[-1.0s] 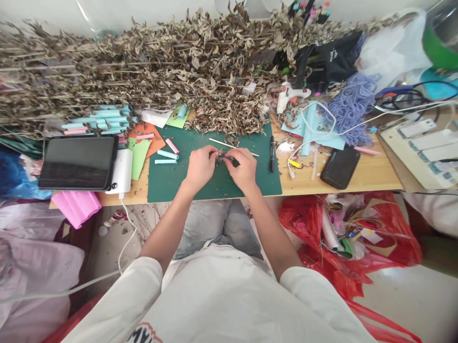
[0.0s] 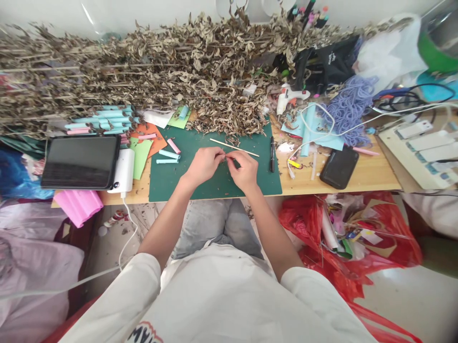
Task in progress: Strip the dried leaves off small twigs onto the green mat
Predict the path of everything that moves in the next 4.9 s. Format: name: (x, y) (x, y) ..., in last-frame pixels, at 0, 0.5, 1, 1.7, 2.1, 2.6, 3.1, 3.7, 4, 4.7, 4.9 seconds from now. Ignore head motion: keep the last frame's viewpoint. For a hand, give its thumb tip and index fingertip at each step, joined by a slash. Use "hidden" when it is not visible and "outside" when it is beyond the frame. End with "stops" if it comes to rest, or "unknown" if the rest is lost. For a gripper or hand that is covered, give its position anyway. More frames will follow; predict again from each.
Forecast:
left hand: (222, 156)/(226, 161) (223, 157)/(226, 160) (224, 153)/(227, 154) (224, 154)/(227, 156) (224, 156)/(228, 158) (222, 153)/(228, 150) (224, 155)/(227, 153) (227, 157)/(229, 158) (224, 154)/(228, 154) (212, 164)/(214, 152) (211, 163)/(216, 158)

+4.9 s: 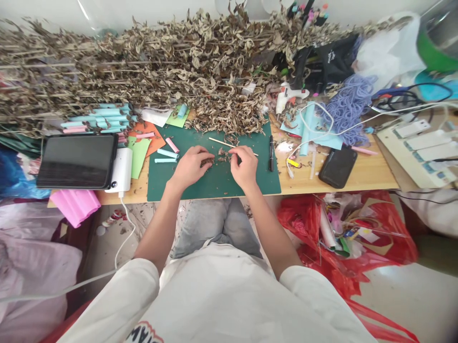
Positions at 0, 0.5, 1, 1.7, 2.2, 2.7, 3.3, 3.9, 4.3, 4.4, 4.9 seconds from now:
small dried leafy twig: (230, 152) (233, 150) (232, 151) (240, 151) hidden hidden hidden hidden hidden hidden hidden
small dried leafy twig: hidden hidden hidden hidden hidden hidden hidden (252, 127) (254, 129) (254, 129) (236, 142)
clump of crumbled dried leaves: (206, 162) (198, 158) (199, 158) (195, 158) stops
left hand: (210, 163)/(215, 157) (202, 159)/(206, 154) (203, 159)/(206, 156) (209, 161)/(213, 149) (218, 160)/(226, 142) (209, 155)/(217, 150) (207, 159)/(216, 155) (210, 159)/(219, 155) (210, 156)/(218, 153) (211, 156)/(219, 152) (222, 146)/(225, 136)
right hand: (236, 156)/(229, 155) (239, 153)/(231, 152) (237, 154)/(230, 153) (240, 156)/(234, 151) (222, 163)/(220, 152) (234, 142)/(237, 140) (236, 138)/(234, 140) (252, 126)/(248, 129) (252, 129)/(248, 130) (252, 129)/(248, 130) (235, 144)/(232, 145)

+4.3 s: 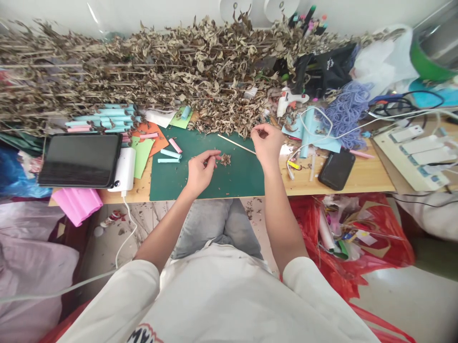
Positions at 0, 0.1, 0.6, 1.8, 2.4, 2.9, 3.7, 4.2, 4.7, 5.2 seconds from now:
small dried leafy twig: (256, 131) (256, 131) (238, 144) (226, 154) stops
left hand: (213, 157)/(221, 154) (214, 156)/(221, 153) (225, 147)/(228, 137) (221, 154)/(220, 150) (227, 160)/(225, 154) (223, 159)/(224, 158) (225, 158)/(224, 153) (224, 158)/(226, 155) stops
right hand: (254, 131)/(250, 132) (254, 131)/(250, 132) (238, 145)/(235, 146) (231, 154)/(227, 151) (226, 155)/(227, 156) (225, 159)/(224, 158) (227, 160)/(224, 156) (227, 160)/(222, 153) (226, 159)/(222, 158) (227, 159)/(223, 159)

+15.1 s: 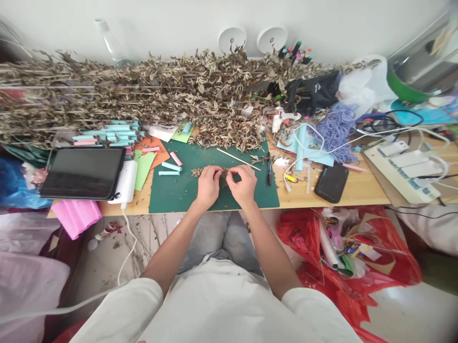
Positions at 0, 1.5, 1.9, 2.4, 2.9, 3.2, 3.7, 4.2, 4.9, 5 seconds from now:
small dried leafy twig: (225, 171) (223, 170) (221, 170) (223, 171) (224, 170) (224, 169) (224, 170) (231, 165) (234, 163) (235, 164)
left hand: (219, 171)/(222, 173) (218, 171)/(222, 171) (219, 172)/(223, 171) (220, 172)/(223, 172) (223, 173)/(224, 175) (221, 172)/(224, 174) (222, 173)/(225, 174) (223, 179)/(222, 165) (213, 160)/(216, 155) (204, 151)/(205, 145)
right hand: (228, 172)/(227, 174) (228, 171)/(226, 173) (224, 172)/(221, 169) (225, 172)/(223, 172) (227, 172)/(225, 172) (228, 170)/(225, 168) (227, 172)/(225, 172) (236, 167)/(230, 165) stops

